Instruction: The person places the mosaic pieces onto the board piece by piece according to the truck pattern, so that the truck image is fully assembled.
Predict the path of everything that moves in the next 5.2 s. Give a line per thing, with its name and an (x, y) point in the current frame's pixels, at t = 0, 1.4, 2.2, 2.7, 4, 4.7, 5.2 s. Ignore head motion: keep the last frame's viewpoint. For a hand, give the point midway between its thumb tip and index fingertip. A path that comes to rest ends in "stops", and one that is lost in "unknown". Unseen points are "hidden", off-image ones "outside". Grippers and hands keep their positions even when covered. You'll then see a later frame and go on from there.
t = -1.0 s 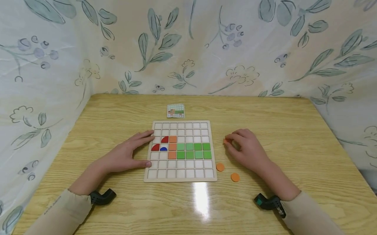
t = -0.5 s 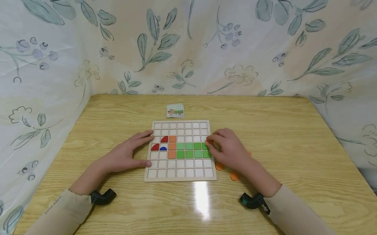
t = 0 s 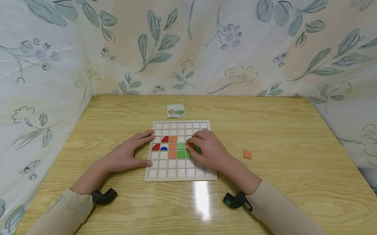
orange square tile: (190, 145) (162, 155) stops
right hand: (188, 147) (162, 156) (164, 158) (171, 156) (213, 151) (240, 153) (246, 156)

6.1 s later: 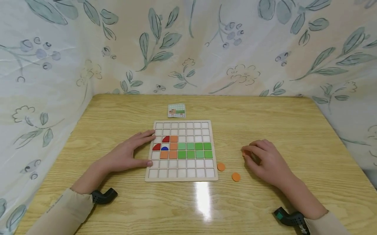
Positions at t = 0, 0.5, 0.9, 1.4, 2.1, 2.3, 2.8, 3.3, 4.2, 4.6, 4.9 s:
orange square tile: (247, 153) (238, 153) (227, 151) (212, 148) (191, 149) (185, 151) (173, 152) (161, 154) (155, 154) stops
right hand: (245, 154) (237, 154) (227, 152) (210, 150) (190, 152) (183, 154) (170, 155) (158, 156) (152, 156) stops

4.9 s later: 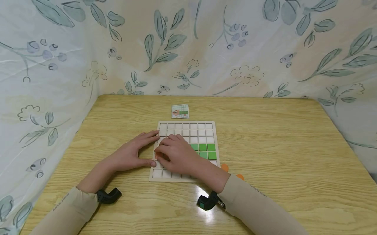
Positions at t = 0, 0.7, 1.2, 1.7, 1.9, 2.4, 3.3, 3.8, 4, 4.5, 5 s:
orange round piece: (224, 168) (224, 168) (224, 168) hidden hidden hidden (225, 168) (225, 167) (225, 166) (224, 164) (215, 163)
right hand: (157, 156) (161, 158) (171, 161) (186, 161) (193, 161) (211, 163) (224, 168) (224, 168) (224, 168) (223, 166) (213, 165)

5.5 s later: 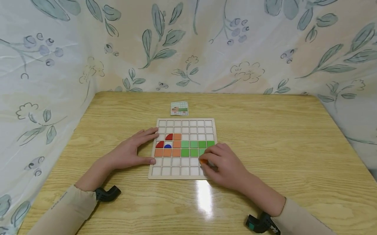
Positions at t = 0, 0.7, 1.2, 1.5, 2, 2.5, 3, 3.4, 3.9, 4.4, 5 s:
orange round piece: hidden hidden hidden hidden (234, 174) (232, 175) (228, 173) (219, 169) (201, 162) (188, 161) (168, 163)
right hand: (202, 164) (202, 164) (204, 164) (211, 165) (224, 171) (228, 176) (226, 174) (215, 172) (199, 165) (185, 164) (166, 166)

